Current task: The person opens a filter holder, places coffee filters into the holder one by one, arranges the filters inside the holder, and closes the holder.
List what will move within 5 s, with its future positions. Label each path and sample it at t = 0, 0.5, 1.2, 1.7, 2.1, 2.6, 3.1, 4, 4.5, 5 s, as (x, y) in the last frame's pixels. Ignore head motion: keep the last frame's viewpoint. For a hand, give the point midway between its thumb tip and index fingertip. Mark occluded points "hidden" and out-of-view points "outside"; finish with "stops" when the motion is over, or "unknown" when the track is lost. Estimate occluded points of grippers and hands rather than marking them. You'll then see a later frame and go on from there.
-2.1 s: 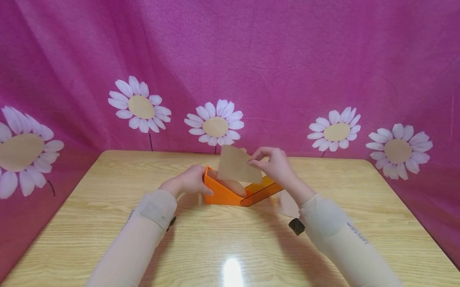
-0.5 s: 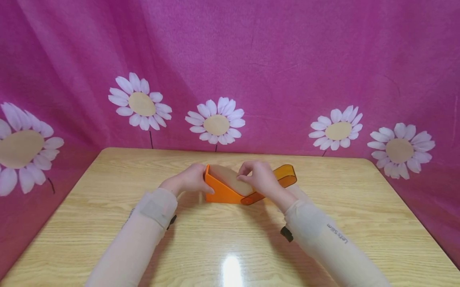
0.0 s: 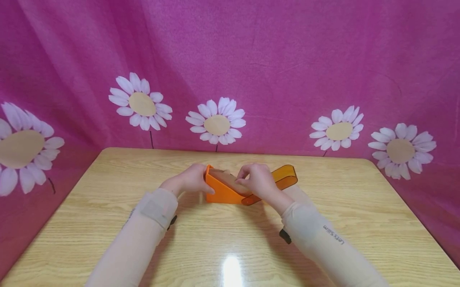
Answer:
brown paper coffee filter: (297, 196) (297, 196) (297, 196) (297, 196) (295, 201) (296, 201) (301, 194) (308, 151) (292, 137) (260, 146)
right hand: (239, 180) (239, 182) (260, 155) (297, 170) (302, 192) (303, 192) (307, 182) (319, 145) (306, 132) (277, 139)

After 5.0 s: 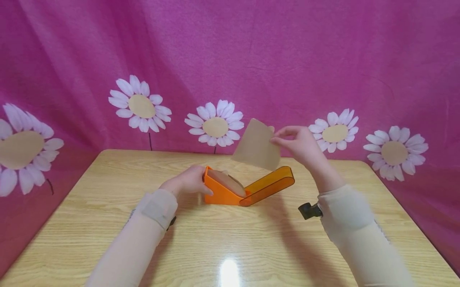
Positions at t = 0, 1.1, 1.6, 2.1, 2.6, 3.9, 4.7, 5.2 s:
brown paper coffee filter: (258, 146) (234, 171) (231, 178) (229, 181) (226, 181) hidden hidden hidden
right hand: (274, 140) (246, 164) (241, 171) (236, 177) (234, 181) (283, 177) (266, 165) (247, 174)

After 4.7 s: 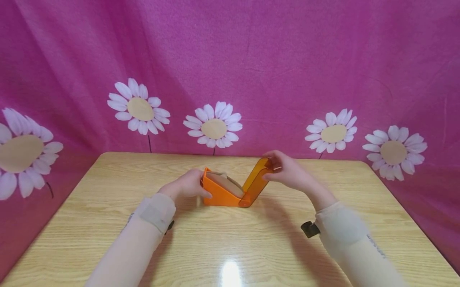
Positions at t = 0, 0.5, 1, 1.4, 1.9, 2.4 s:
right hand: (264, 166) (246, 175) (235, 180) (231, 182) stops

